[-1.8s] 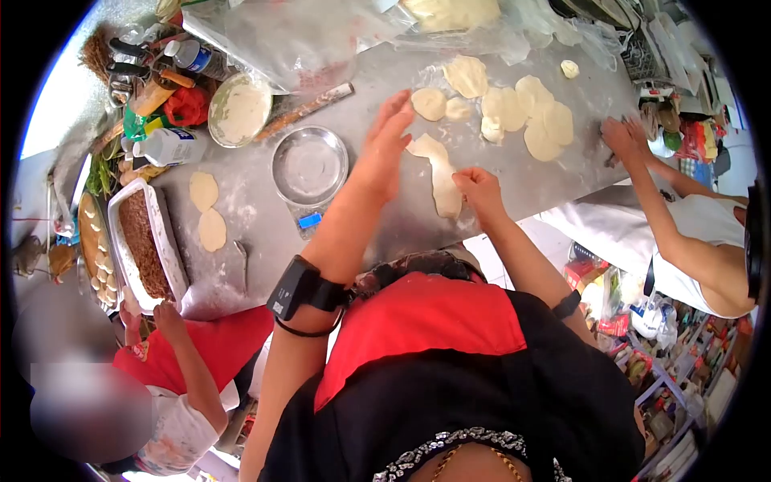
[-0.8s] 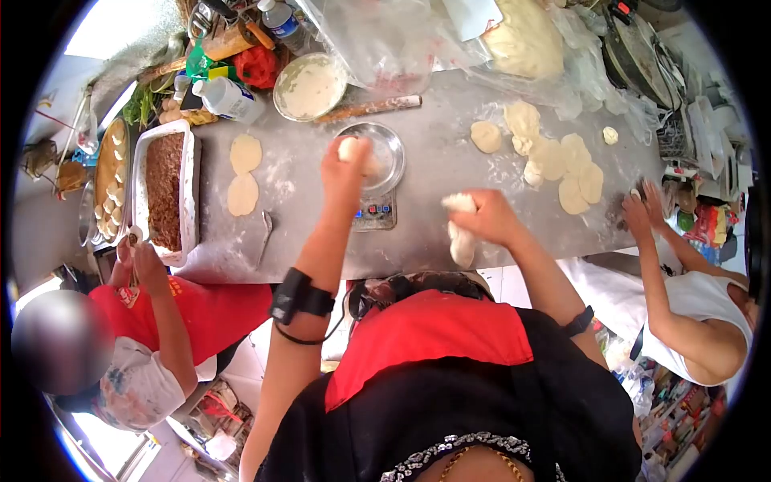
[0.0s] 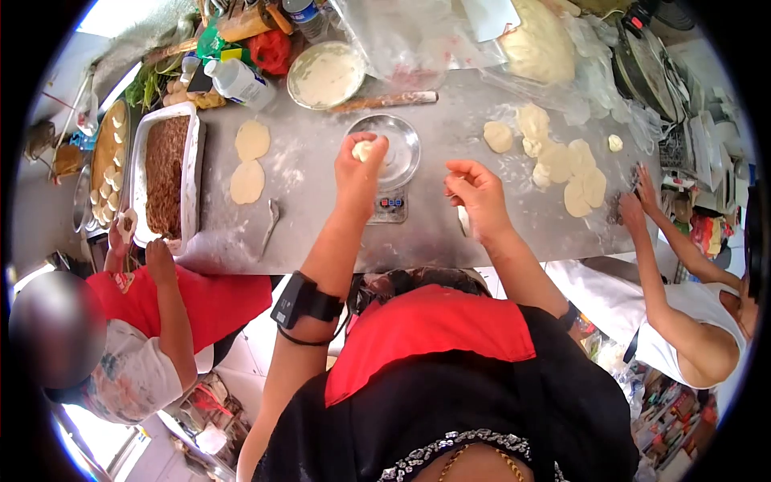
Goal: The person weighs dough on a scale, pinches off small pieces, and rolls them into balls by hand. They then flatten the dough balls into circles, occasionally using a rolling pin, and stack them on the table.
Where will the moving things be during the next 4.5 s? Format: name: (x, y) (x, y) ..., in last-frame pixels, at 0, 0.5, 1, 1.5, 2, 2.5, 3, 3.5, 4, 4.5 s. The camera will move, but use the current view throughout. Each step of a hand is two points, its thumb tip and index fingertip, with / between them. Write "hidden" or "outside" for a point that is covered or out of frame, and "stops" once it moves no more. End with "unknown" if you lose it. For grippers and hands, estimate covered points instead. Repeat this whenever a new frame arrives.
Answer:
long piece of dough: (464, 219) (464, 219) (464, 219) (464, 219) (464, 219) (464, 219) (464, 219) (470, 207) (450, 204) (457, 213)
small dough ball: (363, 151) (372, 144) (372, 144) (381, 146) (406, 170) (373, 158) (373, 158) (375, 158) (406, 162) (391, 151)
left hand: (379, 143)/(378, 137) (335, 143)/(343, 144) (350, 141)/(352, 139) (377, 151)/(368, 140) (404, 172)/(407, 153) (348, 156)/(350, 146) (344, 153)/(344, 143) (358, 154)/(349, 142) (404, 167)/(405, 153) (397, 153)/(392, 136)
right hand: (449, 179)/(447, 169) (472, 195)/(470, 192) (474, 192)/(474, 195) (481, 183)/(474, 180) (441, 191)/(434, 177) (478, 211)/(476, 202) (474, 206)/(472, 197) (468, 190)/(475, 187) (445, 199)/(440, 192) (454, 196)/(445, 193)

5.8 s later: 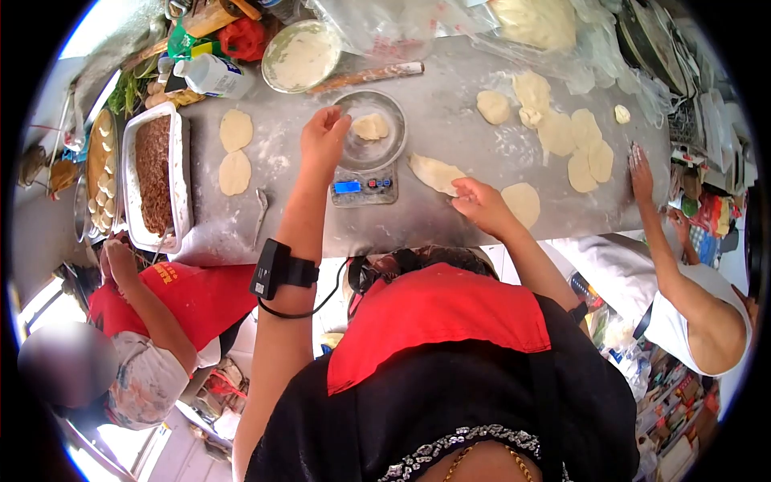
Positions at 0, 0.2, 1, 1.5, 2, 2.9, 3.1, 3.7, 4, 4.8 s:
long piece of dough: (436, 174) (436, 174) (424, 171) (429, 180) (429, 180) (431, 176) (430, 170) (436, 211) hidden hidden
small dough ball: (370, 127) (370, 127) (376, 129) (369, 161) (401, 155) (541, 141) stops
small dough ball: hidden hidden hidden hidden hidden hidden hidden (403, 173) (383, 154) (407, 171)
left hand: (347, 118)/(341, 109) (355, 117)/(347, 108) (372, 133)/(361, 128) (352, 139)/(363, 143) (417, 147)/(417, 140) (382, 162)/(393, 154) (375, 163)/(375, 153) (410, 165)/(406, 159) (359, 131)/(374, 133) (405, 173)/(404, 133)
right hand: (456, 202)/(456, 185) (457, 201)/(458, 184) (423, 159)/(424, 154) (420, 164)/(418, 171) (440, 143)/(429, 141) (450, 179)/(457, 149) (442, 184)/(442, 164) (430, 226)/(416, 212) (421, 187)/(420, 161) (426, 182)/(426, 161)

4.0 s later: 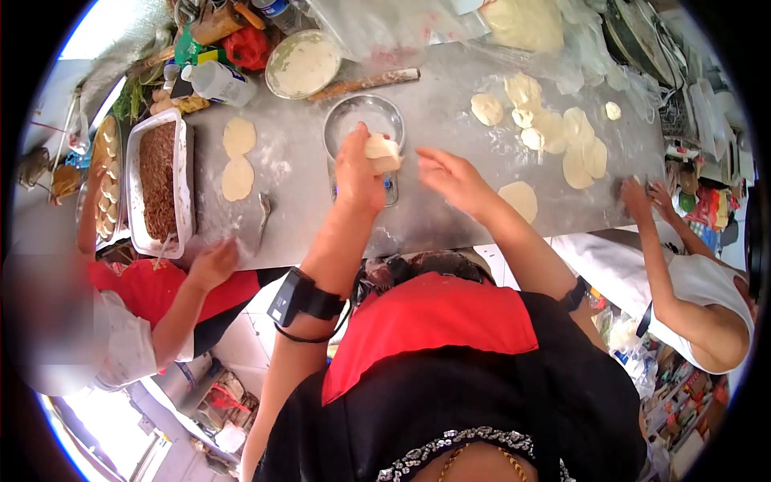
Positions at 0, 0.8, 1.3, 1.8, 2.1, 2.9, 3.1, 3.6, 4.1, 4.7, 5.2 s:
small dough ball: (382, 153) (405, 167) (366, 147) (351, 139) (351, 139) (355, 130) (362, 142) (378, 148) (357, 129) stops
tiny dough scrap: hidden hidden (423, 205) (457, 204) (460, 199) (465, 210) (450, 206) (408, 197) (481, 226) (464, 219) (467, 202)
left hand: (359, 128)/(373, 131) (403, 164)/(401, 129) (379, 135)/(371, 128) (292, 141)/(311, 135) (294, 142)/(312, 137) (360, 131)/(351, 119) (357, 127)/(365, 132) (387, 136)/(383, 125) (308, 135)/(322, 133) (302, 134)/(318, 132) (333, 113)/(335, 111)
right hand: (420, 181)/(418, 158) (423, 174)/(423, 155) (428, 198)/(422, 192) (462, 195)/(452, 195) (462, 181)/(457, 193) (458, 188)/(457, 185) (429, 182)/(428, 175) (413, 195)/(411, 188) (474, 211)/(472, 198) (464, 194)/(456, 194) (477, 179)/(462, 184)

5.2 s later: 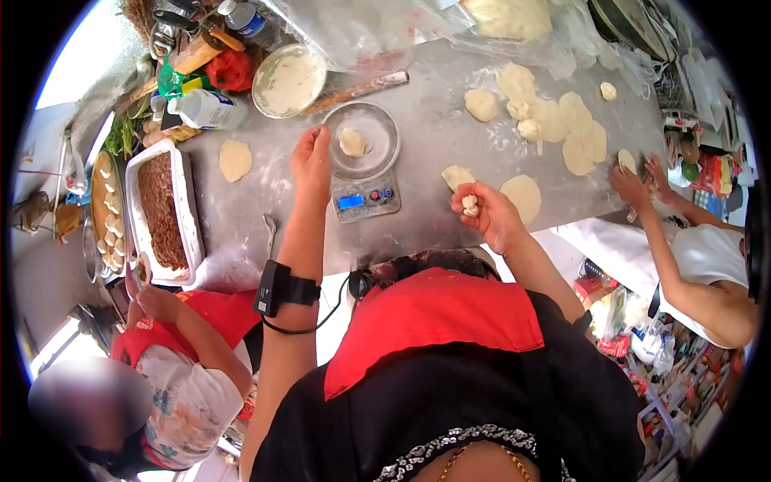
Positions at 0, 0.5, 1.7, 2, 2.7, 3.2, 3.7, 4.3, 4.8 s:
long piece of dough: (458, 177) (458, 177) (458, 177) (430, 185) (378, 157) (348, 146) (348, 146) (355, 143) (343, 145)
small dough ball: (352, 141) (352, 137) (508, 125) stops
tiny dough scrap: (470, 206) (449, 205) (453, 205) (452, 205) (450, 208) (449, 209) stops
left hand: (325, 131)/(327, 128) (356, 142)/(345, 125) (387, 141)/(386, 128) (421, 179)/(410, 157) (395, 155)/(386, 140) (323, 130)/(319, 124) (311, 155)/(311, 147) (356, 138)/(338, 117) (330, 142)/(346, 134)
right hand: (477, 183)/(463, 189) (462, 177)/(449, 173) (487, 161)/(495, 140) (448, 201)/(441, 181) (436, 248)/(419, 245) (469, 190)/(454, 191) (456, 198)/(453, 209) (453, 204)/(453, 211) (449, 210)/(449, 212)

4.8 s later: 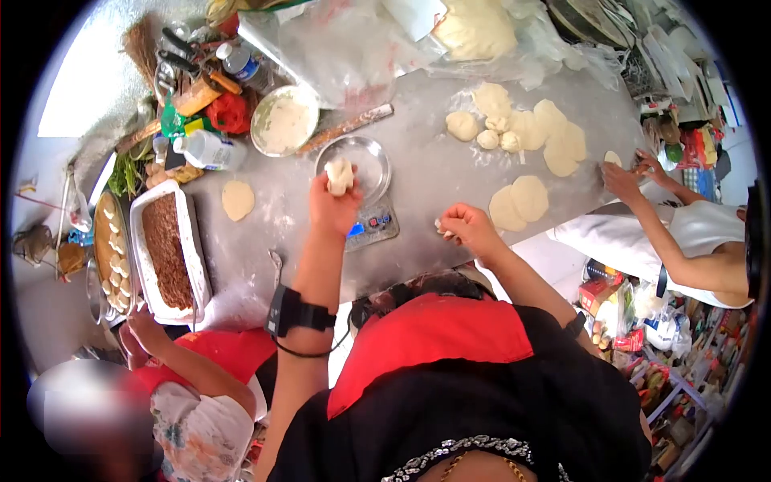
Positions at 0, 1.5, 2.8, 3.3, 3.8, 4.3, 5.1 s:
long piece of dough: (340, 176) (460, 155) stops
small dough ball: hidden hidden hidden hidden (499, 41) outside (452, 114)
tiny dough scrap: (440, 225) hidden outside hidden hidden hidden hidden
thin clear plastic dough cover: (532, 46) (532, 46) outside (522, 15) stops
left hand: (328, 172)/(342, 164) (382, 200)/(382, 193) (394, 186)/(391, 186) (408, 144)/(406, 144) (419, 147)/(417, 145) (463, 70)/(457, 67) (456, 78)/(459, 82)
right hand: (444, 221)/(443, 224) (455, 205)/(454, 208) outside (497, 43)/(507, 39) (510, 34)/(508, 29) (598, 0)/outside (497, 67)/(495, 61)

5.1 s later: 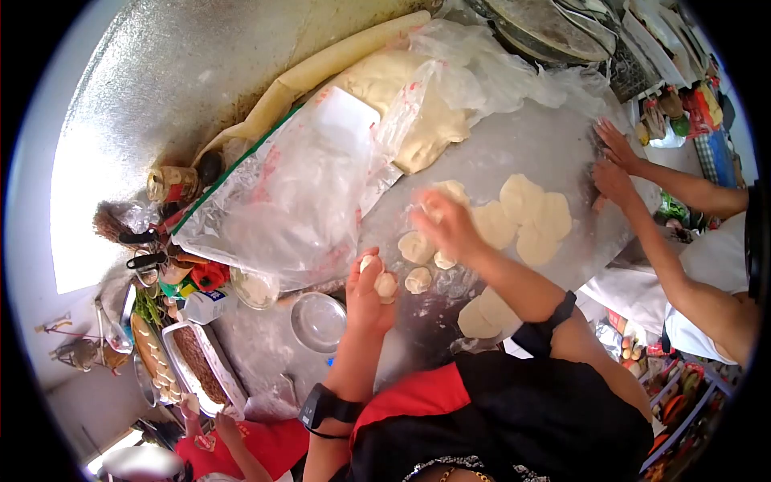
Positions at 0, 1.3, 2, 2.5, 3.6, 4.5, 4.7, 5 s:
small dough ball: (381, 280) (364, 357) (338, 370) (352, 391) (300, 344) (302, 328) (266, 328) (259, 276)
left hand: (367, 257)/(376, 250) (367, 376)/(366, 359) (341, 390)/(336, 383) (331, 381)/(357, 376) (273, 355)/(276, 349) (309, 324)/(303, 317) (271, 319)/(266, 311) (272, 282)/(267, 271)
right hand: (414, 218)/(416, 200) (380, 390)/(372, 364) (367, 451)/(364, 444) (352, 438)/(351, 431) (385, 411)/(391, 404) (379, 404)/(382, 400) (387, 394)/(388, 389) (388, 390)/(389, 384)

